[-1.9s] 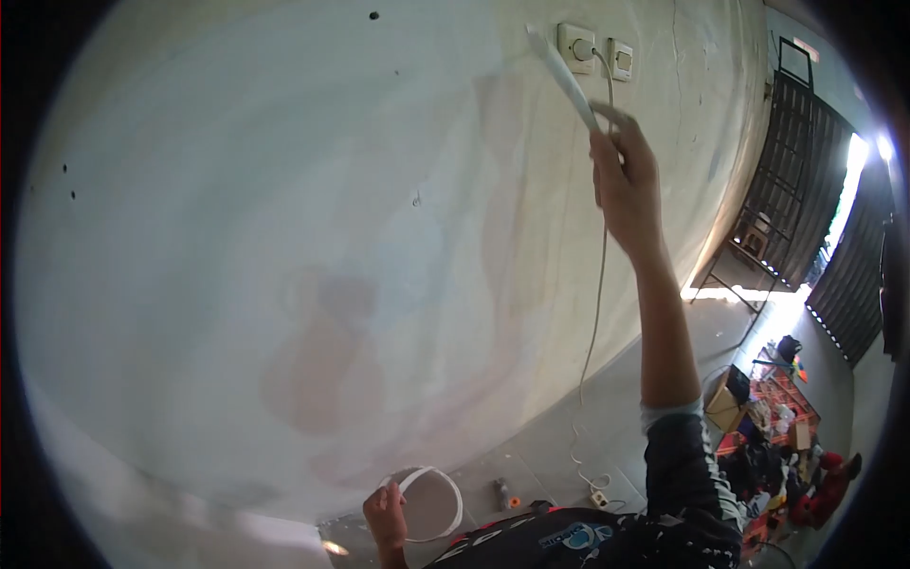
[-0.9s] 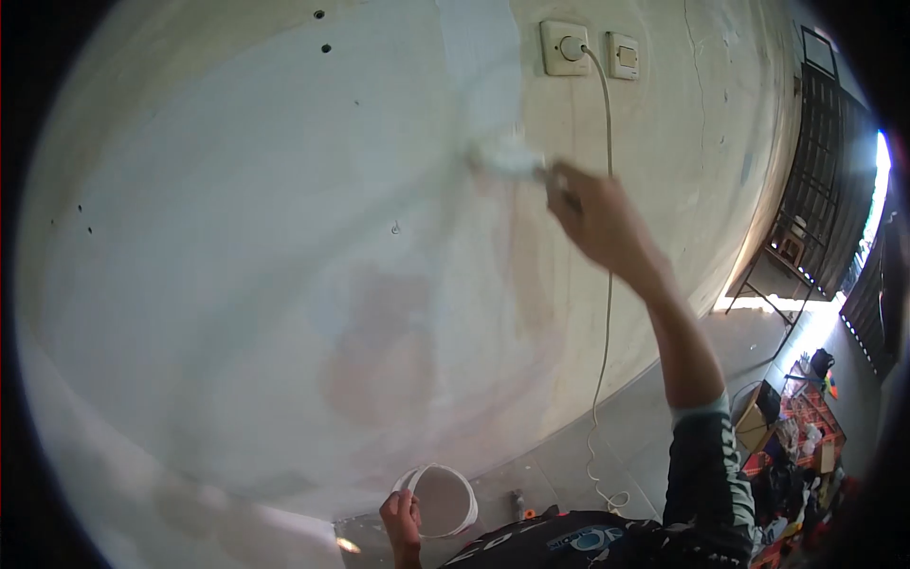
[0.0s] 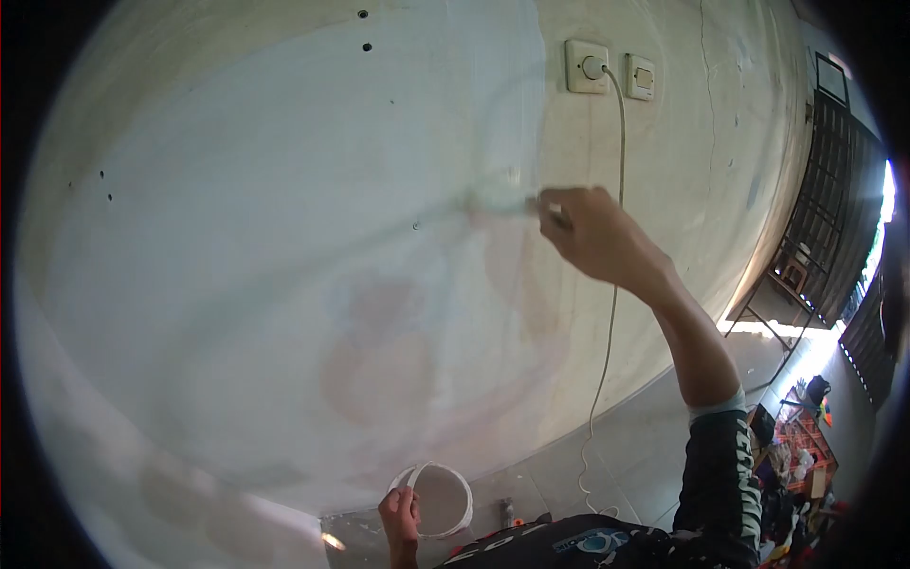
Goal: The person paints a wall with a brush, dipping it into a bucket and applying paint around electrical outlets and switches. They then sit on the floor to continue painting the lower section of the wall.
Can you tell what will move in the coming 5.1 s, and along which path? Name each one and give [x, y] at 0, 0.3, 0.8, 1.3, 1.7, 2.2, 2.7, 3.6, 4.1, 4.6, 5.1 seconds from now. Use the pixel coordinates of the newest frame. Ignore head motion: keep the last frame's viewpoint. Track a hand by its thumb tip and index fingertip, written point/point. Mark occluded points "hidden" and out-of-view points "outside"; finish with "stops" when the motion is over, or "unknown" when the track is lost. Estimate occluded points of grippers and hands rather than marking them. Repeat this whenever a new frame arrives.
wide white paintbrush: [515, 196] [523, 66] [502, 217] [533, 190] [555, 170] [553, 36] [572, 100] [554, 75] [554, 110] [574, 215] [538, 313]
white paint bucket: [432, 499] [433, 498] [436, 493] [440, 493] [441, 491] [450, 490] stops
left hand: [407, 484]/[415, 497] [411, 477]/[417, 490] [415, 479]/[421, 492] [421, 473]/[424, 487] [422, 473]/[425, 486] [428, 473]/[429, 487] [431, 471]/[432, 486] [431, 472]/[433, 485] [433, 474]/[435, 487] [432, 477]/[433, 491] [430, 480]/[433, 495]
right hand: [551, 219]/[549, 215] [570, 67]/[566, 55] [541, 237]/[537, 232] [594, 32]/[587, 31] [592, 190]/[583, 180] [568, 62]/[565, 50] [601, 136]/[594, 125] [572, 105]/[573, 97] [576, 144]/[577, 132] [597, 250]/[594, 233] [551, 337]/[549, 318]

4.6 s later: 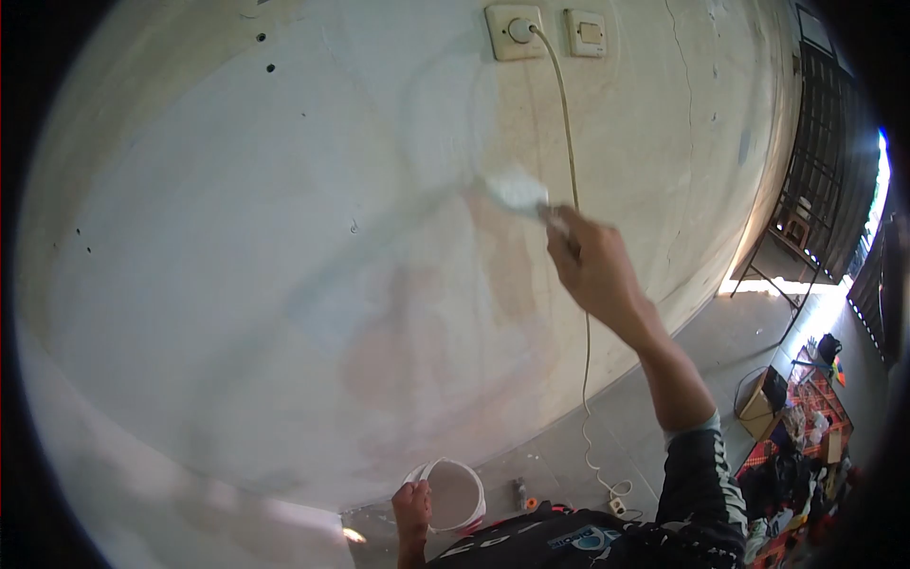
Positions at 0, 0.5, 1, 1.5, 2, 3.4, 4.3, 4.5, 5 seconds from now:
wide white paintbrush: [526, 196] [513, 302] [493, 190] [513, 324] [505, 281] [469, 307] [469, 348] [485, 397] [402, 176]
white paint bucket: [446, 495] [443, 492] [446, 494] [446, 486] [444, 487] [427, 485] [409, 492] [407, 501] [401, 493]
left hand: [423, 478]/[426, 492] [421, 481]/[426, 495] [430, 476]/[430, 490] [429, 476]/[429, 488] [429, 475]/[426, 490] [410, 476]/[411, 488] [396, 482]/[397, 492] [396, 485]/[398, 494] [388, 482]/[383, 497]
right hand: [556, 234]/[553, 214] [529, 327]/[525, 306] [523, 189]/[520, 172] [524, 357]/[522, 333] [523, 289]/[520, 268] [479, 345]/[477, 321] [477, 378]/[478, 358] [491, 405]/[493, 396] [425, 231]/[430, 206]

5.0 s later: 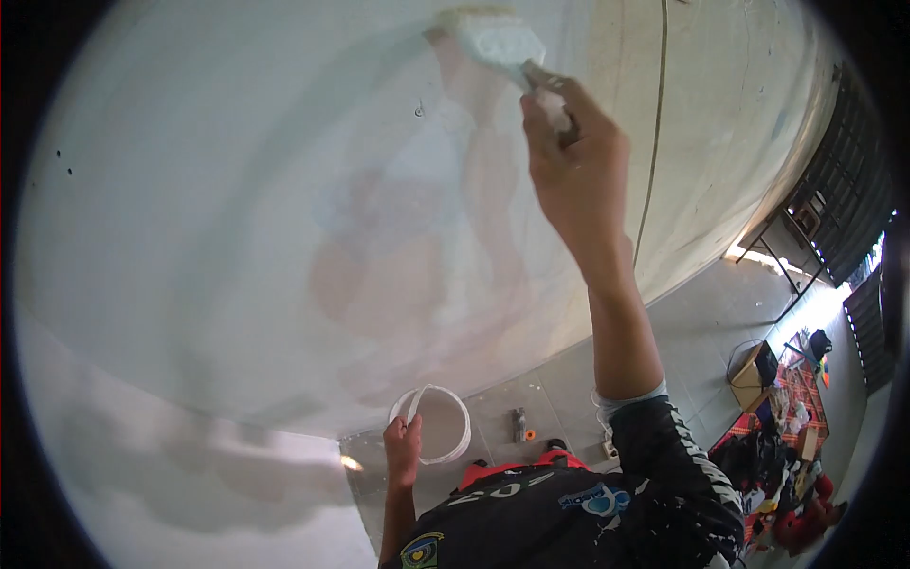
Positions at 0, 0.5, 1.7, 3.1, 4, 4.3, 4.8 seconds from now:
wide white paintbrush: [509, 50] [530, 322] [563, 281] [659, 52] [575, 392] [513, 441] hidden
white paint bucket: [431, 425] [445, 436] [529, 411] [557, 417] [493, 443] [494, 447] [490, 454]
left hand: [417, 412]/[411, 430] [427, 417]/[427, 429] [506, 400]/[506, 413] [536, 409]/[536, 419] [487, 426]/[495, 436] [490, 430]/[500, 445] [470, 447]/[482, 456]
right hand: [534, 115]/[535, 90] [538, 330]/[540, 324] [572, 291]/[574, 272] [663, 96]/[665, 78] [604, 403]/[602, 385] [533, 447]/[533, 435] [574, 321]/[585, 320]

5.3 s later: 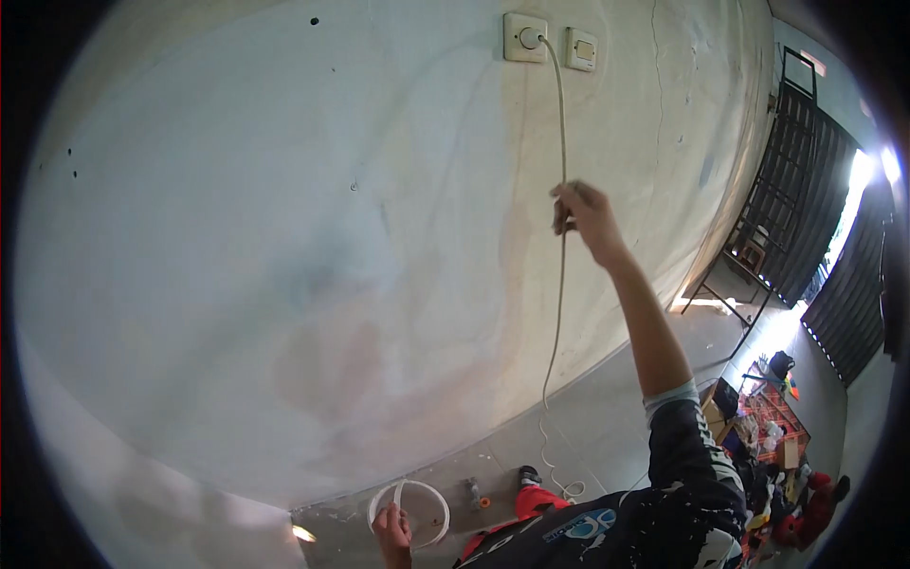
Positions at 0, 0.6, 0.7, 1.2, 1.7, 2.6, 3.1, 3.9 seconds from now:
white paint bucket: [409, 515] [418, 516] [418, 514] [433, 503] [452, 503] [446, 498] [449, 499] [529, 423]
white extension cord with socket block: [562, 263] [601, 301] [611, 349] [676, 441] [654, 385] [626, 509] hidden hidden
left hand: [390, 499]/[403, 511] [393, 502]/[407, 511] [395, 509]/[397, 512] [414, 494]/[422, 506] [429, 489]/[440, 502] [427, 489]/[435, 503] [432, 483]/[440, 497] [509, 410]/[517, 424]
right hand: [561, 185]/[553, 195] [581, 314]/[588, 326] [593, 363]/[595, 372] [663, 489]/[662, 498] [742, 410]/[701, 429] unknown

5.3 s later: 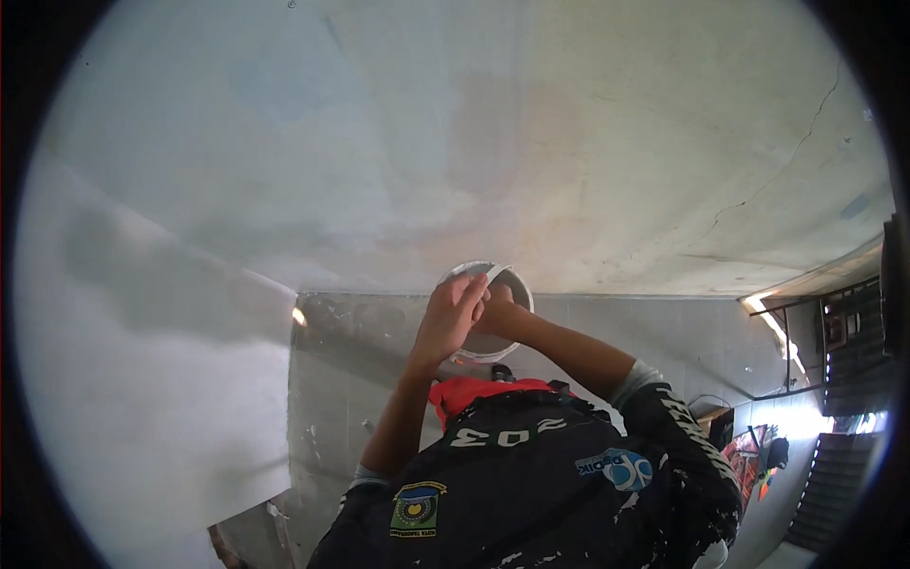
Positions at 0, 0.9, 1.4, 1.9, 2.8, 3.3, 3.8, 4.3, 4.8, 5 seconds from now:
wide white paintbrush: hidden [527, 301] [533, 305] [532, 292] outside outside [571, 19] outside outside outside
white paint bucket: [486, 312] [501, 289] [496, 298] [488, 284] [421, 293] [414, 290] stops
left hand: [479, 271]/[486, 296] [480, 249]/[493, 273] [480, 255]/[494, 279] [466, 247]/[479, 268] [403, 264]/[417, 278] [394, 261]/[407, 276] [393, 264]/[406, 279] stops
right hand: [467, 318]/[468, 314] [568, 322]/[561, 331] [570, 324]/[561, 333] [567, 315]/[559, 319] [580, 17]/outside outside [585, 78]/[593, 48] outside outside outside

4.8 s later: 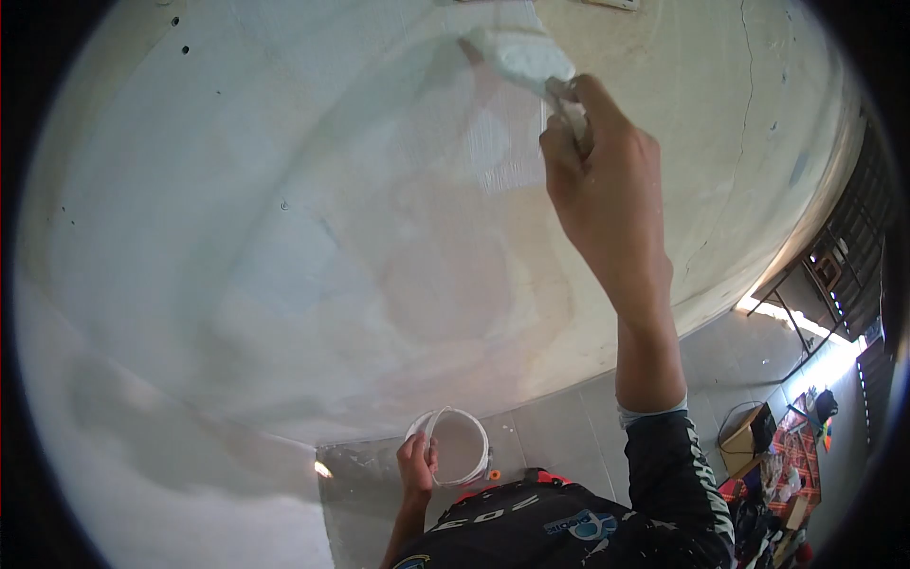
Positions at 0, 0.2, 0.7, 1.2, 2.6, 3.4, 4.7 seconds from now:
wide white paintbrush: [537, 68] [535, 51] [527, 355] [544, 162] [524, 323] [544, 185] [509, 355]
right hand: [561, 130]/[565, 110] [559, 114]/[562, 92] [541, 365]/[543, 360] [575, 204]/[567, 180] [533, 301]/[534, 308] [590, 234]/[569, 222] [517, 368]/[514, 378]

